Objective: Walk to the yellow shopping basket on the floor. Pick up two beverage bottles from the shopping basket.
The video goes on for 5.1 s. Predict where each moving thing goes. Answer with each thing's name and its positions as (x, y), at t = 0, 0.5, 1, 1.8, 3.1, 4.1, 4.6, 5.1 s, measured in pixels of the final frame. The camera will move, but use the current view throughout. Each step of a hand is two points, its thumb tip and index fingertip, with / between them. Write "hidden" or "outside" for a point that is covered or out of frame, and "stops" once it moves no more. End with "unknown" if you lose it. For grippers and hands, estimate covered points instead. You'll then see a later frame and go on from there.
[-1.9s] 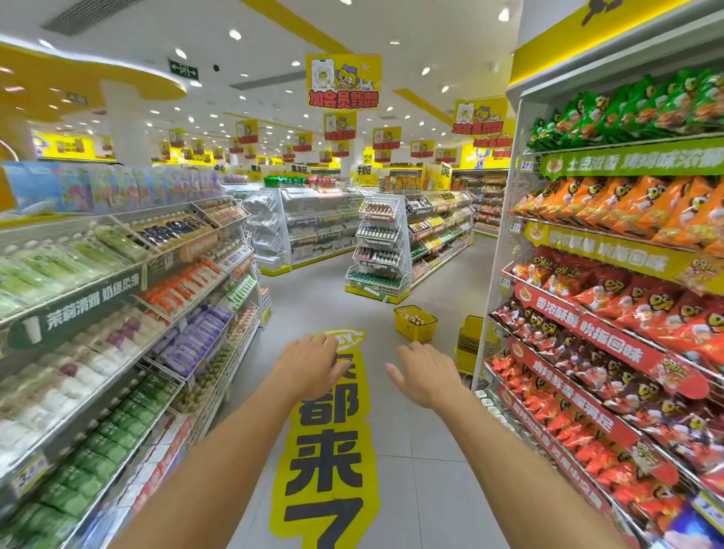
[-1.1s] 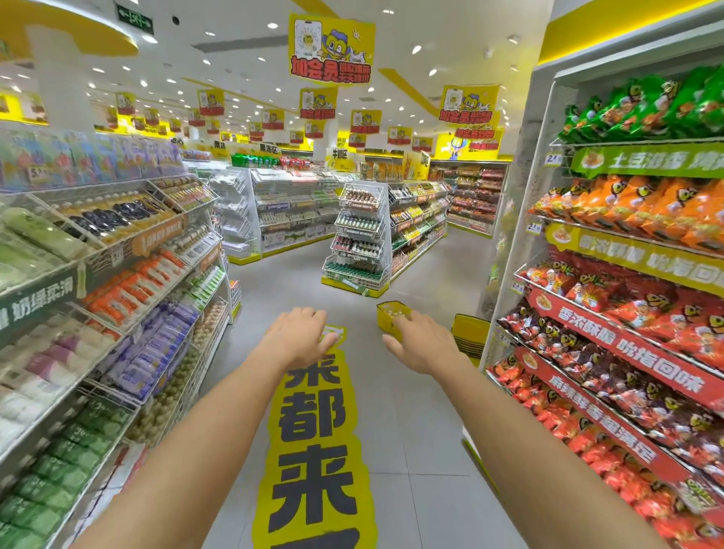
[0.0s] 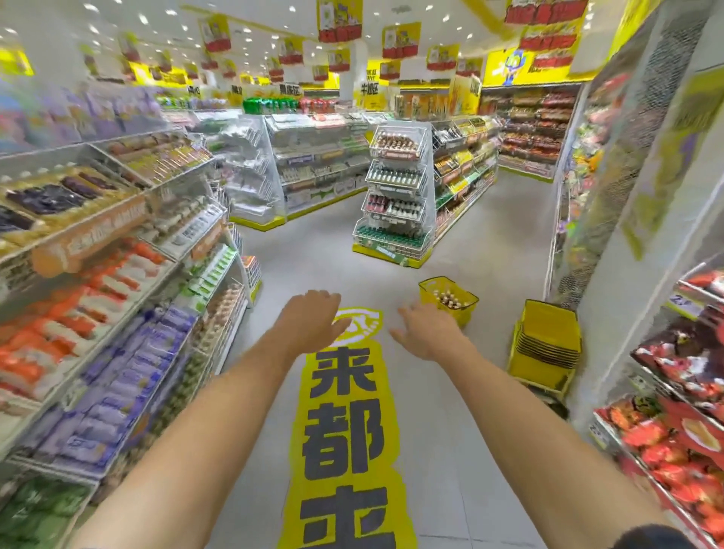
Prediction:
Nescafe coffee bottle: hidden hidden hidden hidden (447, 277) (447, 277) (450, 285) (454, 222)
Nescafe coffee bottle: hidden hidden hidden hidden (462, 295) (462, 295) (464, 304) (468, 237)
left hand: (346, 318)/(331, 302) (342, 232)/(333, 228) (374, 213)/(368, 210) (366, 180)/(361, 181) (440, 208)/(439, 210) (446, 284)/(446, 286) (449, 294)/(452, 294) (455, 233)/(456, 235)
right hand: (391, 327)/(405, 314) (386, 248)/(397, 245) (397, 218)/(405, 216) (389, 184)/(395, 183) (455, 216)/(462, 219) (460, 294)/(464, 299) (463, 304)/(466, 307) (469, 236)/(472, 239)

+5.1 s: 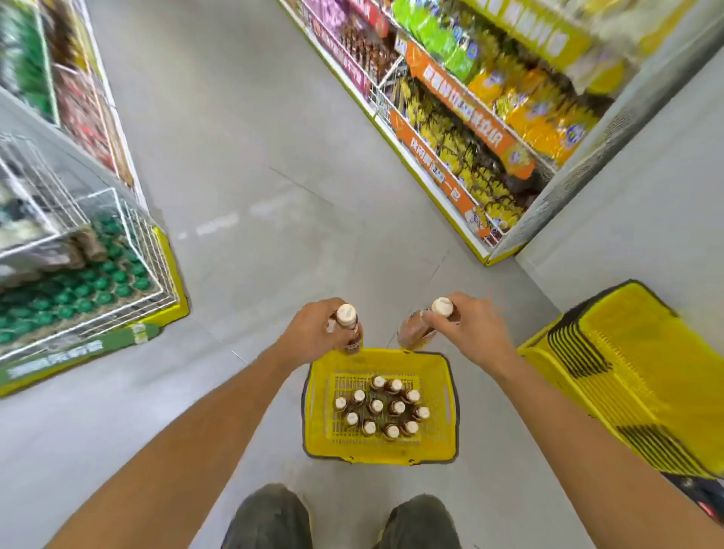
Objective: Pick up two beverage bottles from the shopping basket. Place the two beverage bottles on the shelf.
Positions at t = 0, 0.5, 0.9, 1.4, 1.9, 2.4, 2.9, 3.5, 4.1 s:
Nescafe coffee bottle: (348, 329) hidden hidden hidden hidden outside outside outside hidden
Nescafe coffee bottle: (423, 324) outside hidden hidden hidden outside outside outside hidden
left hand: (355, 333)/(351, 322) outside unknown

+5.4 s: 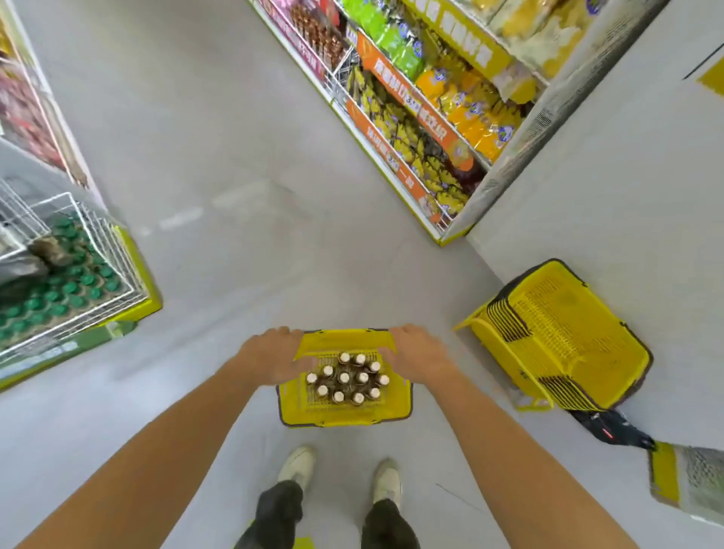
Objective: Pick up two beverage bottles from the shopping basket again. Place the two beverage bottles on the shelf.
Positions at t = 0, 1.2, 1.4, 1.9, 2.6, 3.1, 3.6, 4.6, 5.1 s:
Nescafe coffee bottle: (345, 362) (343, 357) (338, 351) (145, 265) hidden hidden hidden outside hidden
Nescafe coffee bottle: (359, 363) (358, 359) (358, 354) (217, 239) hidden hidden hidden outside hidden
left hand: (315, 355)/(297, 339) (347, 362)/(345, 357) (338, 356)/(337, 348) (145, 255)/(130, 240) unknown
right hand: (382, 345)/(395, 335) (355, 362)/(362, 356) (354, 353)/(361, 346) (187, 218)/(222, 200) unknown

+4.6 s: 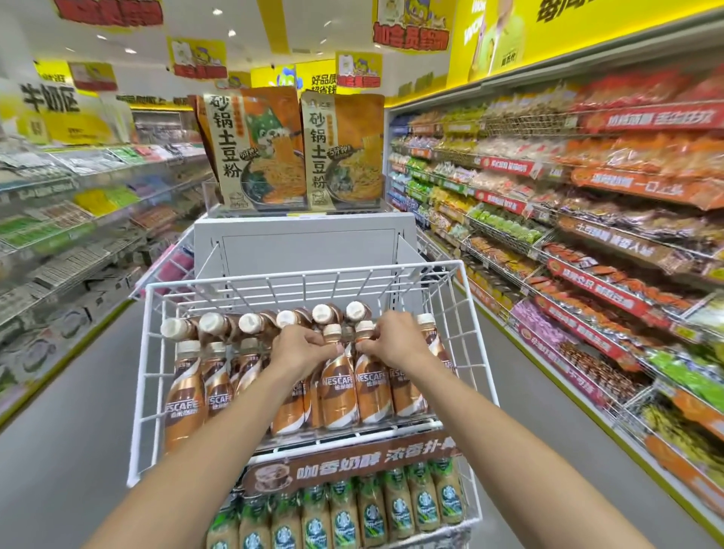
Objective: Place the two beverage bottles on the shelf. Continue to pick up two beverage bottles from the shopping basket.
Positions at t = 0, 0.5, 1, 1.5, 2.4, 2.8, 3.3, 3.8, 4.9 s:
left hand: (345, 348)/(328, 355) (440, 350)/(413, 341) outside outside outside outside outside outside unknown
right hand: (357, 347)/(379, 347) (458, 346)/(464, 331) outside outside outside outside outside outside unknown

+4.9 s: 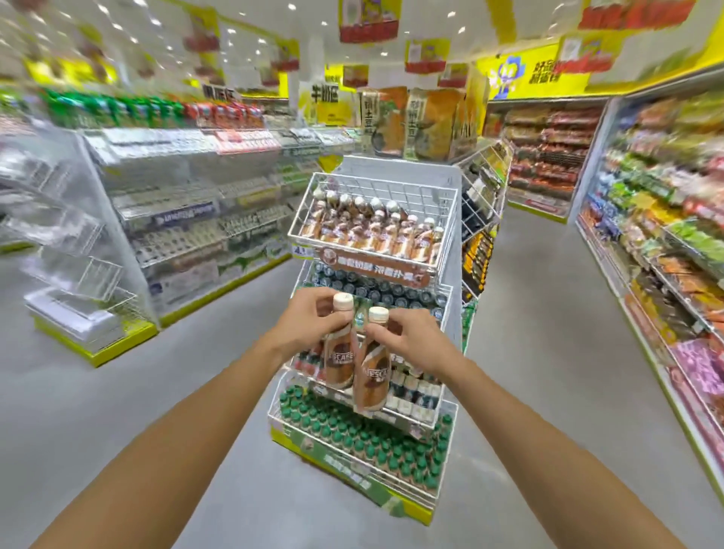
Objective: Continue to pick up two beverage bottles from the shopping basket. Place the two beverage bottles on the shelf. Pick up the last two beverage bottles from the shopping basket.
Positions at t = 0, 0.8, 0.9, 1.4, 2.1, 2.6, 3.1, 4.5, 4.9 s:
Nescafe coffee bottle: (339, 343) (331, 217) (334, 217) (342, 230) (346, 235) stops
Nescafe coffee bottle: (372, 362) (350, 222) (351, 222) (362, 238) stops
left hand: (350, 318)/(352, 306) (332, 199)/(335, 194) (338, 200)/(339, 196) (350, 210)/(349, 212) (354, 214)/(342, 212) (349, 199)/(338, 203) (437, 253)/(456, 235) outside outside
right hand: (366, 325)/(391, 342) (346, 197)/(355, 210) (346, 197)/(356, 210) (355, 211)/(371, 222) (357, 215)/(364, 218) (362, 194)/(362, 206) (460, 262)/(488, 257) outside outside

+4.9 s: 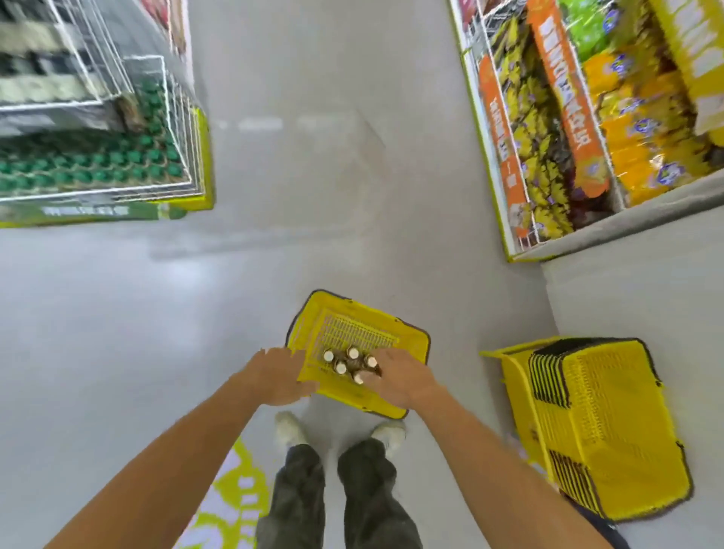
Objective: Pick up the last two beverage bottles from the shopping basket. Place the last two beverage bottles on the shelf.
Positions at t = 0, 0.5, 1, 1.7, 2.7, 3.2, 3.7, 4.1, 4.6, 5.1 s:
Nescafe coffee bottle: (329, 358) (329, 358) (331, 350) (10, 223) hidden hidden hidden hidden hidden hidden
Nescafe coffee bottle: (353, 355) (353, 355) (343, 353) outside hidden hidden hidden hidden hidden hidden
left hand: (324, 383)/(302, 362) (329, 372)/(320, 357) (335, 353)/(332, 344) (73, 213)/(71, 187) unknown
right hand: (364, 372)/(377, 365) (353, 365)/(360, 352) (348, 352)/(353, 348) (140, 188)/(139, 172) unknown

